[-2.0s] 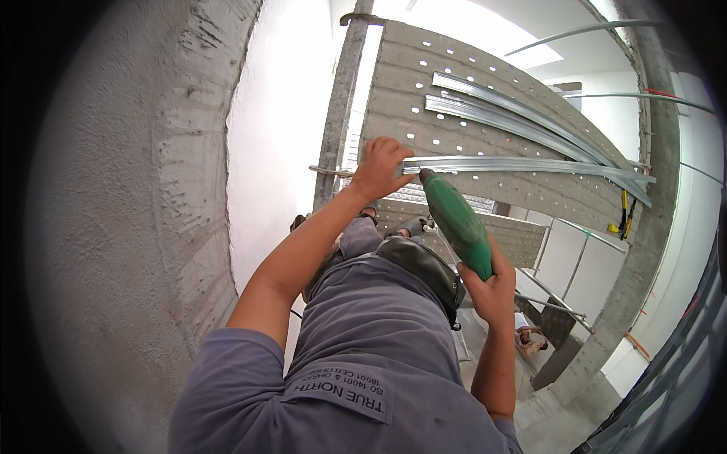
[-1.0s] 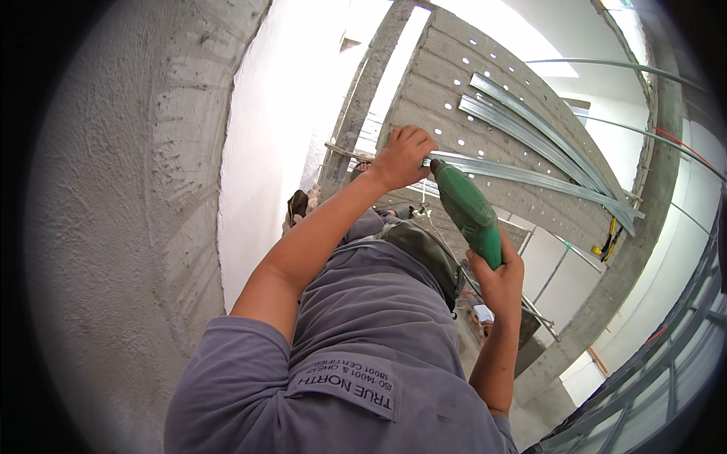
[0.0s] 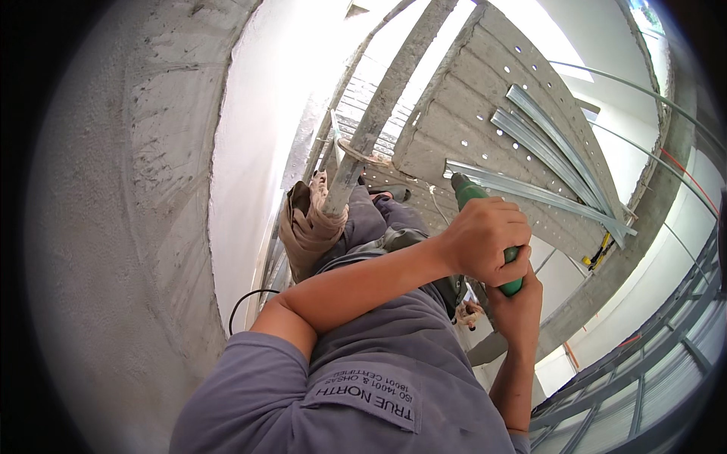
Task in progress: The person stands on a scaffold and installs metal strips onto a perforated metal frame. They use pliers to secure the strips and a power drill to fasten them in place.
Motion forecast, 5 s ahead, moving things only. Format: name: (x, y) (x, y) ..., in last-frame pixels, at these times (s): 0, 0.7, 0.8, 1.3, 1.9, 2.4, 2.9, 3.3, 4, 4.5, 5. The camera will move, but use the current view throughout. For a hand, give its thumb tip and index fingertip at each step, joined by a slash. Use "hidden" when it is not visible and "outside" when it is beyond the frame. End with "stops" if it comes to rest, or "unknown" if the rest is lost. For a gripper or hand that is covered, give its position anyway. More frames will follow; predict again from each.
green power drill: (477, 204) (473, 202) (473, 202) (467, 192) (483, 218) (490, 225) (551, 295) (540, 306) (540, 305) (545, 302) (537, 301)
long metal strip: (545, 196) (545, 196) (545, 196) (545, 196) (550, 201) (558, 205) (572, 199) (598, 164) (593, 159) stops
long metal strip: (554, 165) (554, 165) (554, 165) (554, 165) (554, 165) (554, 165) (554, 165) (554, 165) (592, 211) (609, 243) (616, 260)
left hand: (519, 252)/(516, 248) (514, 254)/(513, 251) (514, 254)/(513, 252) (504, 244)/(504, 241) (444, 182)/(457, 158) (430, 171)/(448, 154) (446, 145)/(465, 130) (524, 80)/(542, 71) (500, 116)/(508, 93) (482, 121)/(500, 106) (533, 154)/(551, 132)
right hand: (488, 278)/(505, 256) (488, 281)/(505, 259) (488, 281)/(505, 259) (480, 271)/(499, 246) (488, 259)/(502, 232) (489, 266)/(506, 236) (531, 326)/(552, 303) (523, 330)/(537, 317) (527, 328)/(536, 317) (531, 324)/(541, 312) (523, 323)/(534, 311)

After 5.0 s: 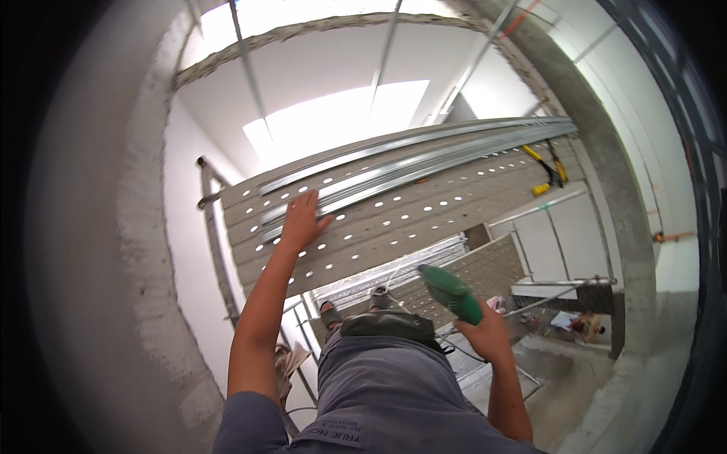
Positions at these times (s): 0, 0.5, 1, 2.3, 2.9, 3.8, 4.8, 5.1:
green power drill: (451, 293) (461, 307) (454, 305) (440, 305) (420, 308) (356, 305) (309, 298) (307, 295)
long metal strip: (415, 161) (423, 158) (416, 153) (404, 151) (411, 200) (412, 218) (386, 235) (378, 235)
left hand: (325, 218)/(313, 194) (305, 198)/(299, 195) (317, 189)/(300, 183) (255, 218)/(232, 204) (305, 266)/(282, 252) (307, 279)/(298, 258) (306, 289)/(299, 271) (303, 288)/(297, 270)
right hand: (458, 325)/(469, 302) (460, 338)/(474, 314) (456, 334)/(466, 313) (443, 332)/(453, 312) (426, 336)/(436, 313) (371, 343)/(379, 316) (320, 324)/(328, 301) (317, 321)/(324, 296)

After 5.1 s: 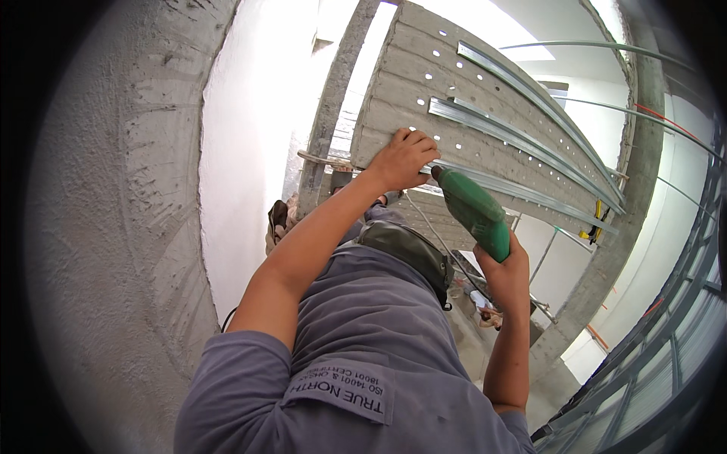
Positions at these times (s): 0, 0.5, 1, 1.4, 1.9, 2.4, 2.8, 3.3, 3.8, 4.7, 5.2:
green power drill: (474, 211) (470, 214) (477, 213) (473, 217) (457, 197) (471, 212) (529, 277) (467, 278) (455, 268) (449, 279) (441, 277)
long metal strip: (534, 196) (518, 178) (518, 178) (518, 178) (537, 194) (537, 196) (540, 195) (540, 183) (539, 172) (528, 141) (528, 141)
long metal strip: (540, 152) (540, 152) (540, 152) (540, 152) (540, 152) (540, 152) (540, 152) (540, 152) (540, 152) (557, 138) (570, 152)
left hand: (426, 175)/(439, 155) (494, 233)/(484, 214) (501, 234)/(490, 215) (489, 220)/(478, 204) (421, 181)/(425, 152) (409, 162)/(421, 149) (465, 171)/(476, 142) (487, 177)/(494, 163) (501, 186)/(495, 167) (521, 116)/(522, 99) (517, 115)/(525, 96)
right hand: (479, 250)/(491, 225) (474, 264)/(490, 231) unknown

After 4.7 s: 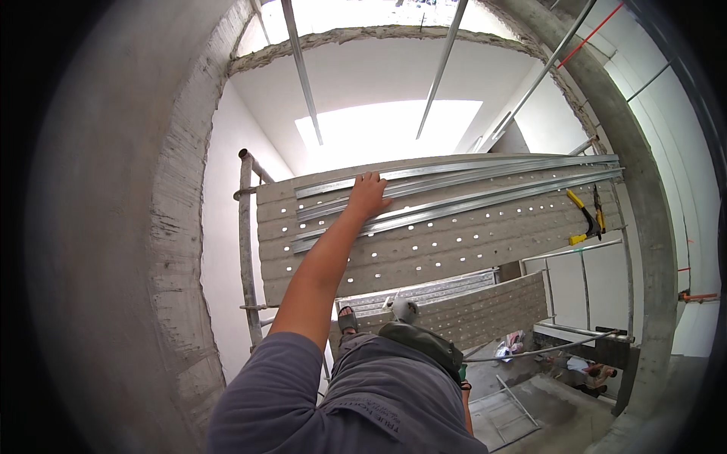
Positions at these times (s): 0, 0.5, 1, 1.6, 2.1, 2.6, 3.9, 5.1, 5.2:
green power drill: (462, 372) (452, 373) (452, 373) (456, 384) (457, 379) (442, 362) (402, 376) (400, 368) (400, 368)
long metal strip: (454, 182) (476, 180) (484, 177) (489, 191) (477, 200) (524, 197) (524, 197) (472, 197) (473, 195)
left hand: (392, 197)/(383, 183) (390, 198)/(384, 179) (416, 198)/(409, 180) (421, 207)/(424, 191) (414, 224)/(412, 206) (407, 340)/(393, 341) (334, 380)/(329, 372) (335, 231)/(329, 218) (336, 231)/(330, 219)
right hand: (452, 377)/(456, 377) (446, 378)/(451, 380) (445, 377)/(452, 380) (447, 385)/(453, 391) (447, 382)/(451, 386) (433, 369)/(437, 371) (396, 381)/(406, 383) (389, 376)/(395, 376) (390, 376)/(396, 376)

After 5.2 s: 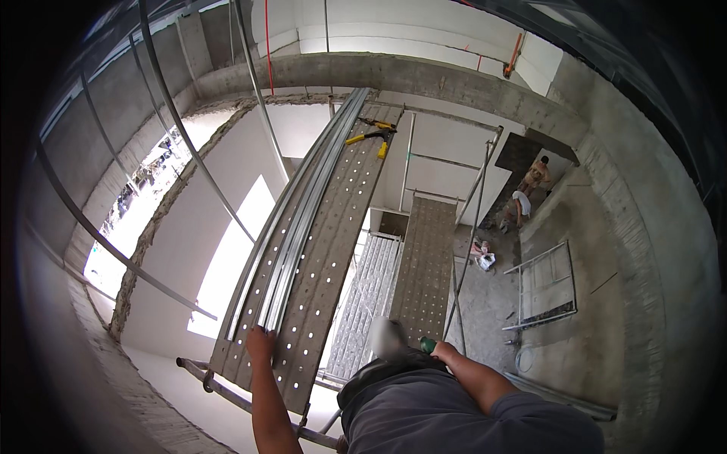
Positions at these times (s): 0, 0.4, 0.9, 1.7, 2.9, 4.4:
long metal strip: (300, 218) (300, 215) (298, 216) (307, 203) (304, 218) (320, 251)
left hand: (273, 333)/(263, 333) (279, 333)/(267, 330) (274, 334)/(263, 331) (265, 326)/(255, 318) (290, 338)/(278, 345) (293, 356)/(293, 365)

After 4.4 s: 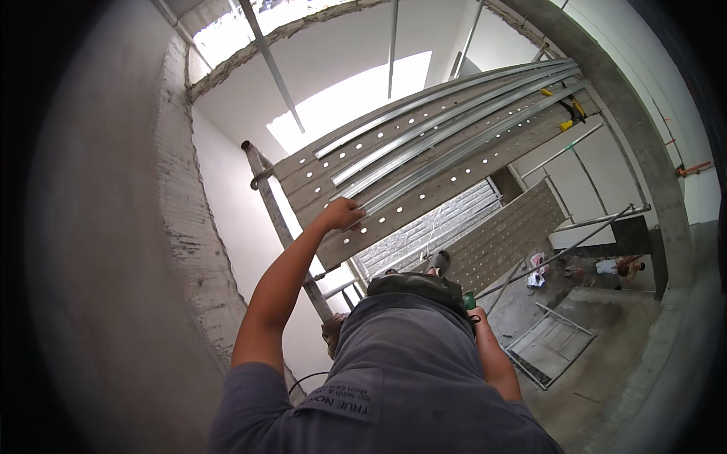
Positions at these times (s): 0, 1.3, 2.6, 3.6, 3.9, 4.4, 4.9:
green power drill: (469, 302) (495, 222) (411, 220) (398, 221) (401, 222) stops
long metal strip: (466, 149) (469, 152) (451, 157) (434, 158) (432, 159) (434, 161) (438, 160)
left hand: (365, 214)/(357, 221) (385, 230)/(376, 217) (391, 228)/(381, 216) stops
right hand: (462, 308)/(468, 312) (499, 253)/(505, 243) (428, 241)/(429, 211) (423, 231)/(405, 201) (428, 233)/(406, 203) (432, 230)/(409, 201) (434, 229)/(409, 199)

